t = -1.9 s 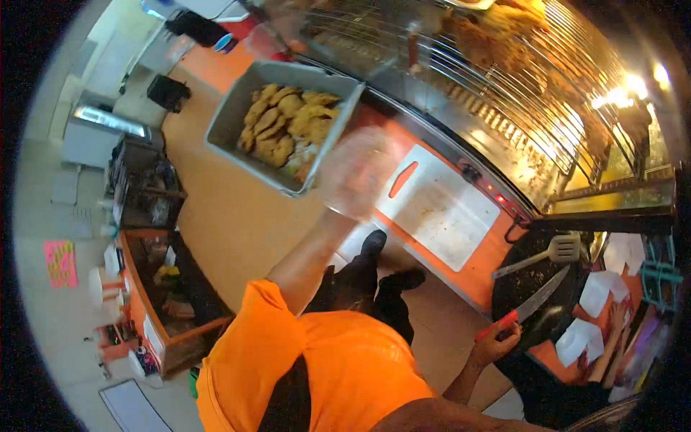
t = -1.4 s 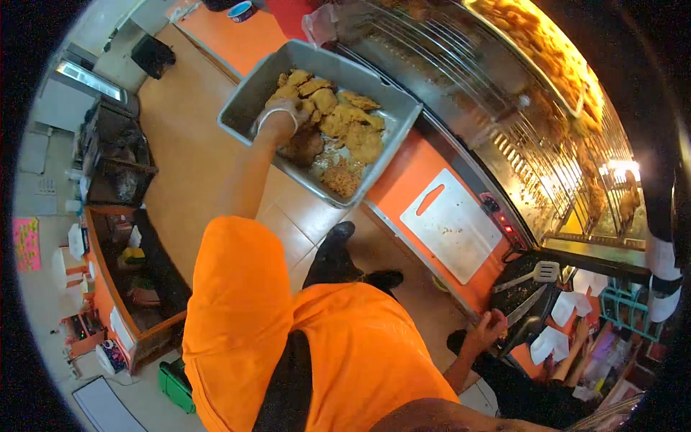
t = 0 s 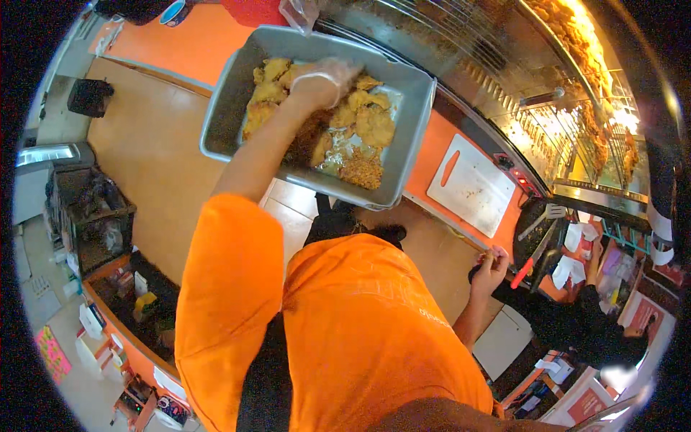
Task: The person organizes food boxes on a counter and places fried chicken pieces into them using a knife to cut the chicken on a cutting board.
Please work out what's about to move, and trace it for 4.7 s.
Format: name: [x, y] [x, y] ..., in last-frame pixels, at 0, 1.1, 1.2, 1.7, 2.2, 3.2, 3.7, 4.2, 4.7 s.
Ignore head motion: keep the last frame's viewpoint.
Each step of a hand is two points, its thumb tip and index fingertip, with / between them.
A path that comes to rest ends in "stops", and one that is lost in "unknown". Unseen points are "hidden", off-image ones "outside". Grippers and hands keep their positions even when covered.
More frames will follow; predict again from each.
large knife with red handle: [537, 254] [537, 254] [537, 254] [537, 255] [528, 269] [486, 244] [470, 233] stops
rounded fried chicken piece: [361, 83] [484, 181] [485, 189] [476, 183] stops
oblong fried chicken piece: hidden hidden hidden hidden hidden hidden [356, 103] [326, 77] [339, 72]
left hand: [349, 70]/[352, 62] [495, 169]/[493, 166] [500, 180]/[498, 178] [482, 184]/[481, 158] [493, 202]/[483, 172] [483, 176]/[483, 159] [371, 98]/[365, 84] [322, 66]/[333, 62] [329, 58]/[354, 54]
right hand: [490, 250]/[493, 247] [491, 275]/[494, 272] [494, 279]/[497, 276] [518, 254]/[529, 255] [492, 269]/[501, 264] [465, 253]/[466, 252] [456, 247]/[455, 247] stops

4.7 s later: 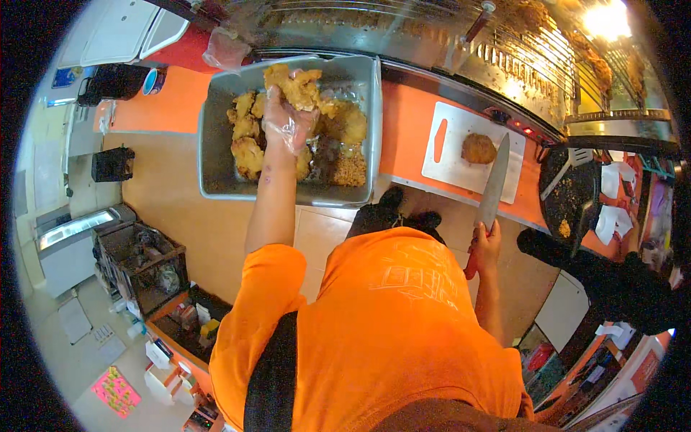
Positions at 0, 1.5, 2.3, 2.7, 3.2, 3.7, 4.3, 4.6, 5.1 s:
large knife with red handle: [489, 205] [497, 220] [518, 253] [520, 242] [518, 204] [503, 194] [502, 194] [513, 195] [510, 197]
rounded fried chicken piece: [478, 149] [478, 149] [478, 149] [480, 153] [496, 173] stops
oblong fried chicken piece: [294, 87] [257, 119] [466, 128] stops
left hand: [272, 83]/[293, 69] [234, 119]/[263, 98] [484, 148]/[485, 123] [486, 163]/[484, 144] [529, 217]/[536, 206] [521, 208]/[518, 204] [509, 217]/[512, 214] [521, 223]/[521, 217] [511, 222]/[511, 217]
right hand: [480, 220]/[481, 220] [484, 236]/[485, 237] [501, 268]/[499, 266] [503, 256]/[503, 251] [500, 235]/[500, 231] stops

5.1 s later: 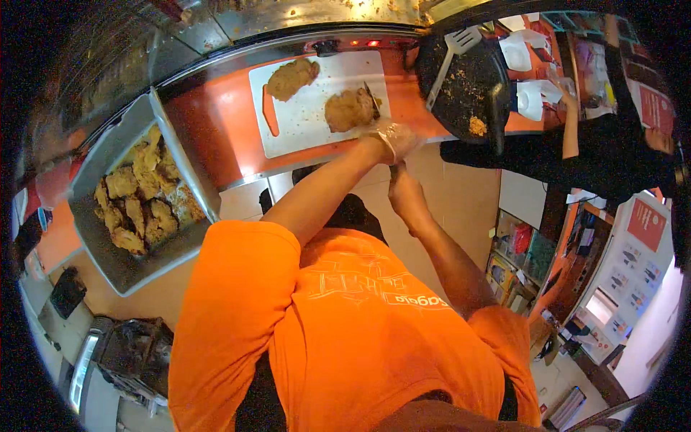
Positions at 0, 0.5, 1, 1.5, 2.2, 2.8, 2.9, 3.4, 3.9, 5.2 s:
large knife with red handle: [384, 127] [383, 126] [354, 133] [356, 133] [342, 151] [334, 157] [333, 158] [391, 192] [374, 196] [512, 150]
rounded fried chicken piece: [351, 109] [351, 109] [351, 109] [351, 109] [351, 109] [351, 109] [351, 109] [351, 109] [355, 105] [542, 115]
left hand: [406, 149]/[403, 143] [409, 144]/[412, 138] [379, 150]/[388, 134] [392, 142]/[388, 137] [366, 144]/[364, 136] [356, 152]/[357, 137] [362, 152]/[367, 135] [340, 113]/[387, 72] [346, 124]/[361, 96] [537, 129]/[543, 107]
right hand: [396, 172]/[398, 164] [396, 172]/[398, 169] [377, 181]/[374, 177] [378, 182]/[375, 181] [354, 180]/[353, 180] [352, 187]/[352, 183] [352, 187]/[352, 183] [390, 207]/[391, 202] [375, 212]/[372, 209] [514, 149]/[510, 144]

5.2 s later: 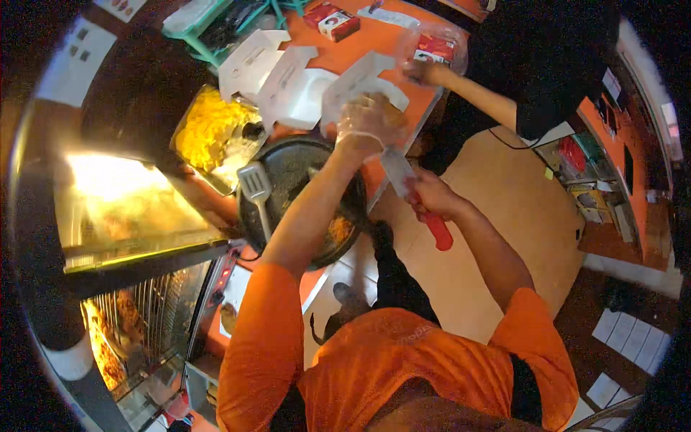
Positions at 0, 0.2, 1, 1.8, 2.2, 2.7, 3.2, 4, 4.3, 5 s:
large knife with red handle: [404, 181] [396, 170] [355, 281] [276, 307] [276, 301] [269, 305] [265, 305] [271, 296] [268, 318] [263, 323]
rounded fried chicken piece: [381, 111] [365, 99] [373, 107] stops
oblong fried chicken piece: hidden hidden [241, 310] [246, 325] stops
left hand: [399, 128]/[378, 97] [390, 106]/[374, 85] [244, 307]/[235, 306] [287, 298]/[282, 289] [290, 293]/[290, 294] [289, 296]/[287, 292] [278, 294]/[282, 291] [286, 292]/[288, 288] [279, 308]/[283, 309] [274, 314]/[275, 314]
right hand: [403, 182]/[398, 178] [407, 170]/[405, 170] [368, 299]/[370, 294] [306, 313]/[307, 310] [309, 306]/[304, 302] [296, 321]/[295, 314] [294, 321]/[293, 315] [306, 309]/[306, 302] [302, 325]/[298, 320] [300, 332]/[299, 326]

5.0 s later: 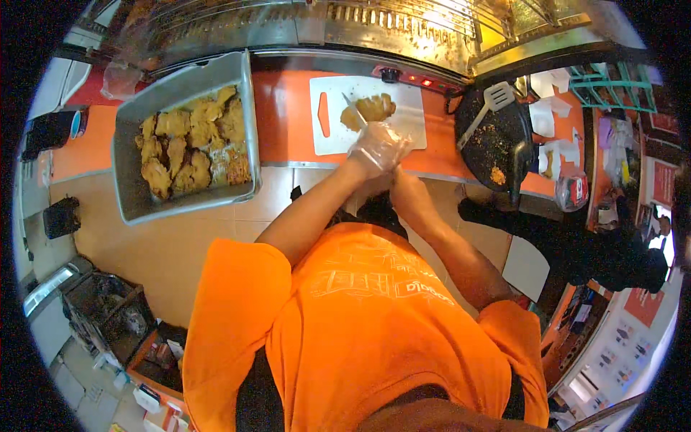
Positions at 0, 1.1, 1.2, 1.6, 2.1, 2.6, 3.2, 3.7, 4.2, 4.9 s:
large knife with red handle: [373, 133] [398, 201] [390, 219] [375, 211] [352, 175] [359, 156] [360, 158] [372, 168] [381, 180] [439, 258]
oblong fried chicken piece: [367, 111] [382, 108] [371, 111] [362, 107] [351, 107] [352, 102] [358, 104] [345, 110] [365, 106] hidden
left hand: [406, 143]/[396, 143] [389, 118]/[403, 101] [359, 122]/[390, 110] [360, 125]/[385, 109] [373, 115]/[374, 102] [375, 125]/[378, 96] [377, 124]/[380, 90] [368, 124]/[363, 96] [383, 124]/[379, 88] [544, 136]/[549, 124]
right hand: [398, 179]/[397, 174] [404, 218]/[404, 210] [396, 233]/[394, 224] [380, 225]/[376, 220] [350, 182]/[347, 183] [357, 158]/[353, 154] [359, 162]/[354, 152] [370, 176]/[365, 175] [384, 187]/[380, 189] [441, 270]/[435, 272]

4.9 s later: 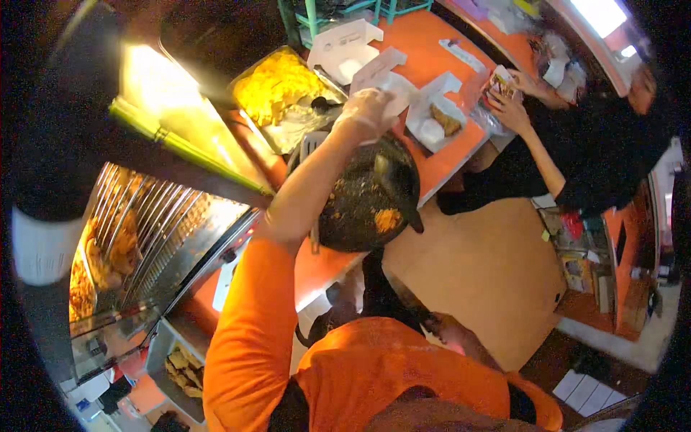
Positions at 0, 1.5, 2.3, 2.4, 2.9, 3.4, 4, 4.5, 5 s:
large knife with red handle: [419, 311] [344, 307] [345, 308] [372, 294] [396, 144] [407, 196] [416, 223] [278, 273] [290, 268]
oblong fried chicken piece: hidden [244, 294] [279, 295] [311, 270] [387, 83] [399, 92] [374, 100] hidden hidden
left hand: [397, 118]/[392, 96] [261, 287]/[235, 269] [314, 291]/[287, 274] [345, 268]/[316, 244] [409, 96]/[394, 83] [408, 99]/[400, 92] [377, 212]/[366, 183] [197, 410]/[189, 402] [195, 381]/[191, 382]
right hand: [428, 321]/[426, 324] [353, 313]/[353, 309] [346, 309]/[346, 305] [376, 291]/[373, 286] [395, 129]/[393, 135] [415, 200]/[409, 205] [422, 243]/[421, 241] [295, 281]/[294, 271] [312, 279]/[314, 269]

